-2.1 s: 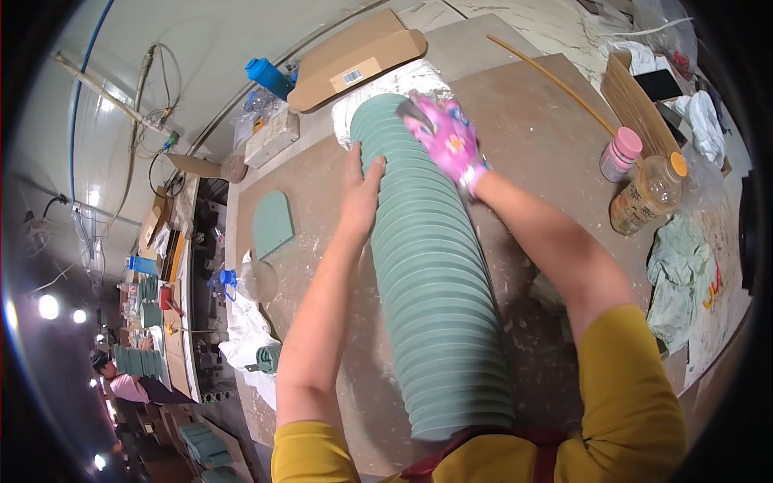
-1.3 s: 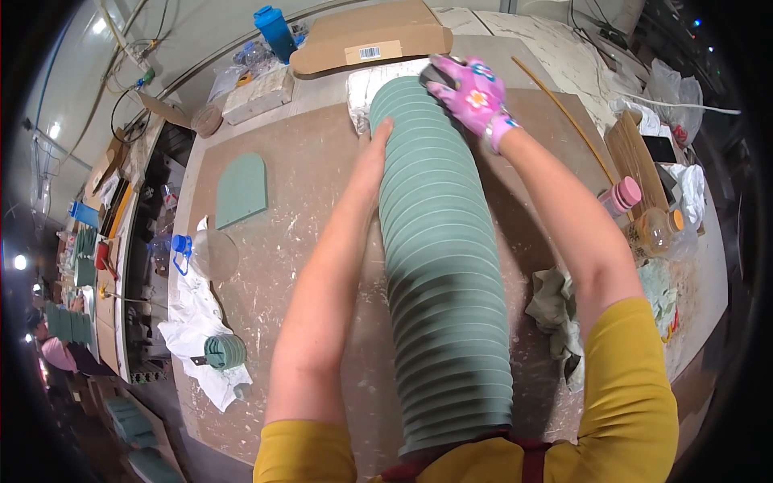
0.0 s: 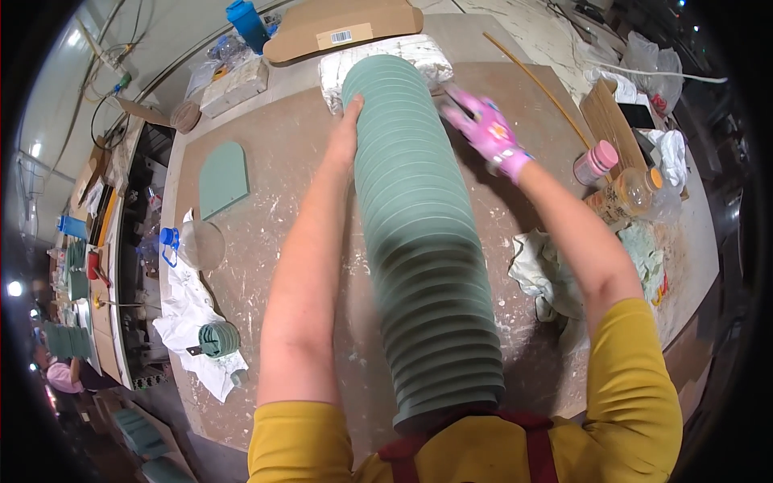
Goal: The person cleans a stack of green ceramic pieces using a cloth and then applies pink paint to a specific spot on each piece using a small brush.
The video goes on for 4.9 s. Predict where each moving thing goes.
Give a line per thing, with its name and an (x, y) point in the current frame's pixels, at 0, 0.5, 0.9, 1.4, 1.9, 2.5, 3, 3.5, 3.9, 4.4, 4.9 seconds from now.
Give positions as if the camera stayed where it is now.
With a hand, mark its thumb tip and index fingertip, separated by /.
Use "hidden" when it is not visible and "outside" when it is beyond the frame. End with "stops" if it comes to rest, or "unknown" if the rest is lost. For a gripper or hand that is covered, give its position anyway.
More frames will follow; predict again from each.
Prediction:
stack of green arched panels: (422, 235) (428, 231) (422, 233) (421, 239) (423, 267) (426, 293) (426, 262) (430, 268) (429, 295) (441, 308) (418, 269)
dark gray sanding block: (447, 101) (410, 80) (432, 95) (454, 120) (624, 262) (623, 297) stops
pale green-stained wiping cloth: (543, 275) (543, 275) (543, 275) (543, 275) (543, 275) (543, 275) (386, 410) (359, 412) (515, 284) (563, 298) (508, 315)
left hand: (359, 96)/(360, 108) (358, 99)/(352, 110) (351, 98)/(356, 106) (357, 96)/(363, 107) (327, 272)/(318, 247) (426, 405)/(370, 362) (414, 376)/(400, 346) (445, 397)/(408, 353) (437, 397)/(385, 353) (446, 399)/(387, 368) (470, 351)/(477, 323)
right hand: (444, 121)/(445, 93) (413, 90)/(406, 65) (430, 105)/(431, 80) (446, 129)/(448, 101) (618, 275)/(632, 246) (584, 288)/(609, 246) (421, 405)/(389, 386) (411, 414)/(388, 394) (526, 309)/(519, 291) (564, 313)/(565, 286) (446, 392)/(482, 315)

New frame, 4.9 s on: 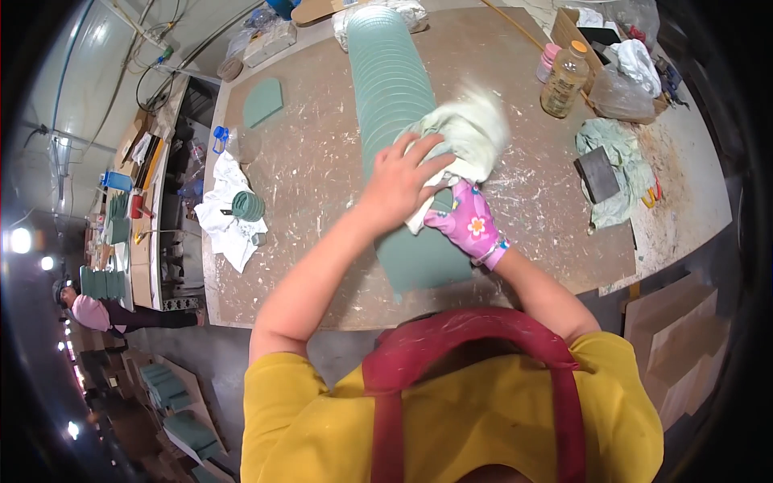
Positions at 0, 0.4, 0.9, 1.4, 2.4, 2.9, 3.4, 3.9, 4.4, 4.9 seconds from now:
stack of green arched panels: (399, 127) (407, 149) (409, 156) (407, 140) (404, 160) (399, 155) (405, 137) (412, 132) (412, 124) (417, 115)
pale green-stained wiping cloth: (459, 142) (349, 128) (418, 109) (347, 122) (384, 75) (366, 94) (336, 112) (338, 76) (424, 42) (468, 66)
left hand: (430, 168)/(432, 144) (359, 147)/(355, 131) (422, 153)/(424, 131) (353, 133)/(347, 120) (384, 118)/(373, 93) (375, 127)/(380, 117) (383, 132)/(369, 126) (389, 130)/(367, 118) (382, 107)/(357, 97) (387, 82)/(362, 76)
right hand: (418, 217)/(448, 157) (418, 217)/(455, 153) (417, 221)/(447, 167) (418, 212)/(452, 156) (399, 108)/(393, 85) (393, 129)/(394, 103) (360, 120)/(352, 106) (366, 82)/(360, 74) (415, 50)/(418, 42) (458, 59)/(456, 54)

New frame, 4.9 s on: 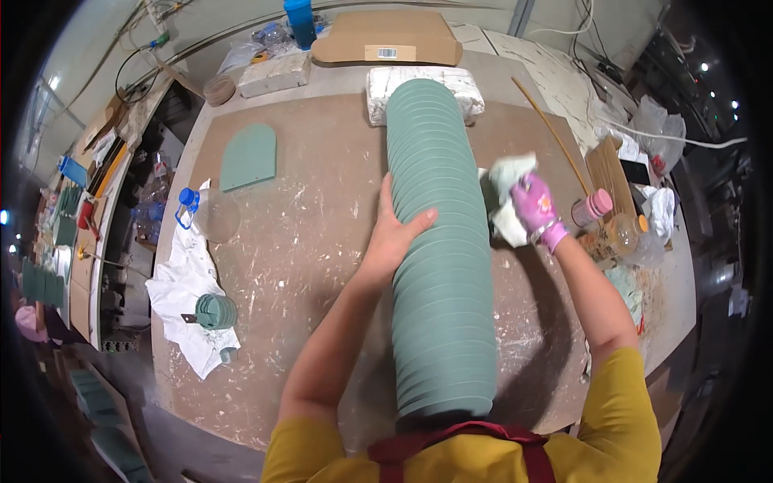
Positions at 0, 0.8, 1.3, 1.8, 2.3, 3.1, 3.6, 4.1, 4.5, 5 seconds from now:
stack of green arched panels: (440, 242) (435, 240) (436, 241) (437, 244) (434, 256) (433, 322) (438, 332) (499, 348) (482, 355) (422, 389)
pale green-stained wiping cloth: (510, 193) (363, 122) (493, 153) (416, 91) (507, 174) (534, 182) stops
left hand: (430, 211)/(387, 177) (426, 217)/(387, 180) (423, 217)/(380, 182) (425, 219)/(382, 182) (398, 196)/(379, 175) (378, 221)/(399, 216) (382, 228)/(404, 219) (466, 231)/(483, 229) (409, 281)/(413, 255) outside/(356, 436)
right hand: (504, 185)/(500, 175) (391, 126)/(391, 105) (478, 144)/(474, 142) (444, 100)/(441, 96) (506, 151)/(508, 136) (480, 198)/(450, 196) (468, 221)/(444, 210) (564, 235)/(532, 227) (539, 218)/(528, 209) (444, 225)/(476, 215)

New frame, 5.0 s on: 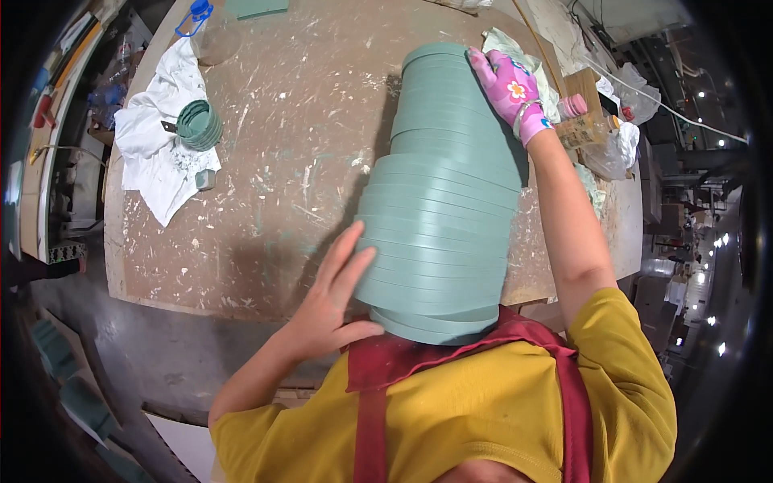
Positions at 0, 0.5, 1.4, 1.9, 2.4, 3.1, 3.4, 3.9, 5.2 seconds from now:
stack of green arched panels: (447, 193) (439, 201) (431, 189) (440, 188) (457, 121) (448, 82) (446, 80) (439, 93) (446, 100)
left hand: (385, 337)/(376, 249) (412, 317)/(362, 237) (338, 299)/(305, 264) (365, 292)/(344, 268) (410, 229)/(385, 203) (374, 50)/(359, 43) outside outside (411, 238)/(409, 191)
right hand: (470, 55)/(488, 66) (468, 55)/(483, 61) (464, 50)/(477, 54) (470, 65)/(475, 56) (476, 20)/(477, 20) (510, 12)/(490, 4) (500, 17)/(481, 10) (494, 7)/(486, 1) (479, 229)/(485, 203)

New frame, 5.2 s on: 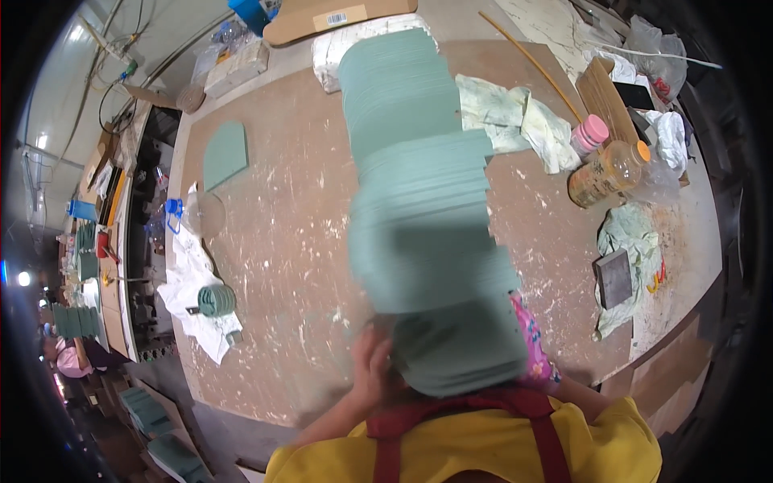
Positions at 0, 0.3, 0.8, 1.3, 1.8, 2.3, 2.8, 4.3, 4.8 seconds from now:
stack of green arched panels: (425, 205) (421, 186) (426, 179) (431, 200) (426, 188) (424, 194) (432, 215) (425, 204) (432, 196)
left hand: (409, 365)/(385, 337) (408, 316)/(347, 273) (346, 216)/(349, 186) (354, 243)/(365, 216) (369, 101)/(346, 67) (392, 115)/(384, 84) (376, 370)/(342, 327) (324, 137)/(338, 136) (352, 98)/(369, 108)
right hand: (490, 339)/(498, 306) (500, 310)/(521, 250) (500, 191)/(490, 160) (509, 267)/(502, 241) (480, 181)/(479, 154) (505, 162)/(493, 149) (544, 308)/(539, 273) (482, 104)/(461, 109) (462, 73)/(436, 81)

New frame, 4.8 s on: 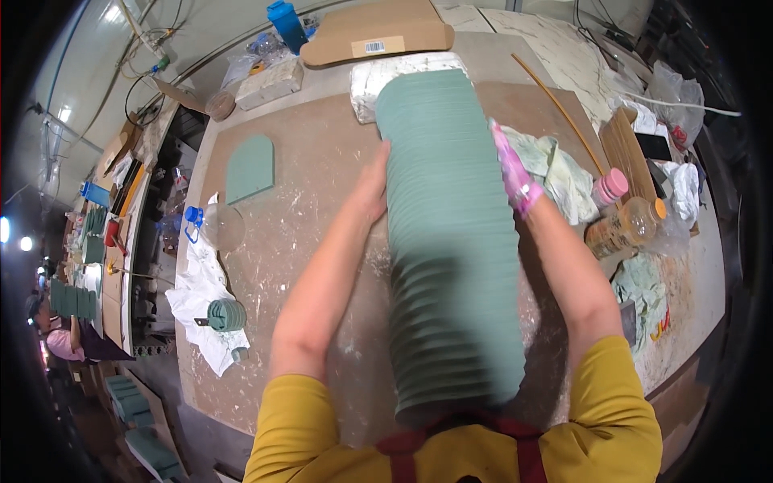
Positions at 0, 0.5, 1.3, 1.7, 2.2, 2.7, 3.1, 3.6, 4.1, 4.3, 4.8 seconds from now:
stack of green arched panels: (452, 239) (451, 239) (453, 308) (450, 295) (452, 301) (452, 301) (448, 309) (451, 313) (458, 305) (457, 301) (456, 298)
dark gray sanding block: (627, 324) (627, 324) (627, 324) (627, 324) (627, 324) (613, 309) (615, 332) (501, 377) (428, 387) (600, 329) (519, 316)
left hand: (383, 134)/(398, 145) (386, 112)/(396, 127) (389, 359)/(376, 304) (452, 272)/(447, 226) (420, 278)/(398, 231) (428, 408)/(389, 361) (437, 401)/(390, 360) (443, 394)/(395, 354) (441, 396)/(399, 355) (435, 393)/(386, 349) (447, 384)/(395, 325)
right hand: (492, 120)/(465, 125) (468, 97)/(454, 107) (548, 331)/(550, 288) (470, 381)/(498, 332) (469, 380)/(495, 329) (605, 314)/(630, 281) (596, 339)/(624, 305) (499, 375)/(514, 340) (458, 385)/(461, 350) (581, 327)/(596, 291) (510, 327)/(509, 293)

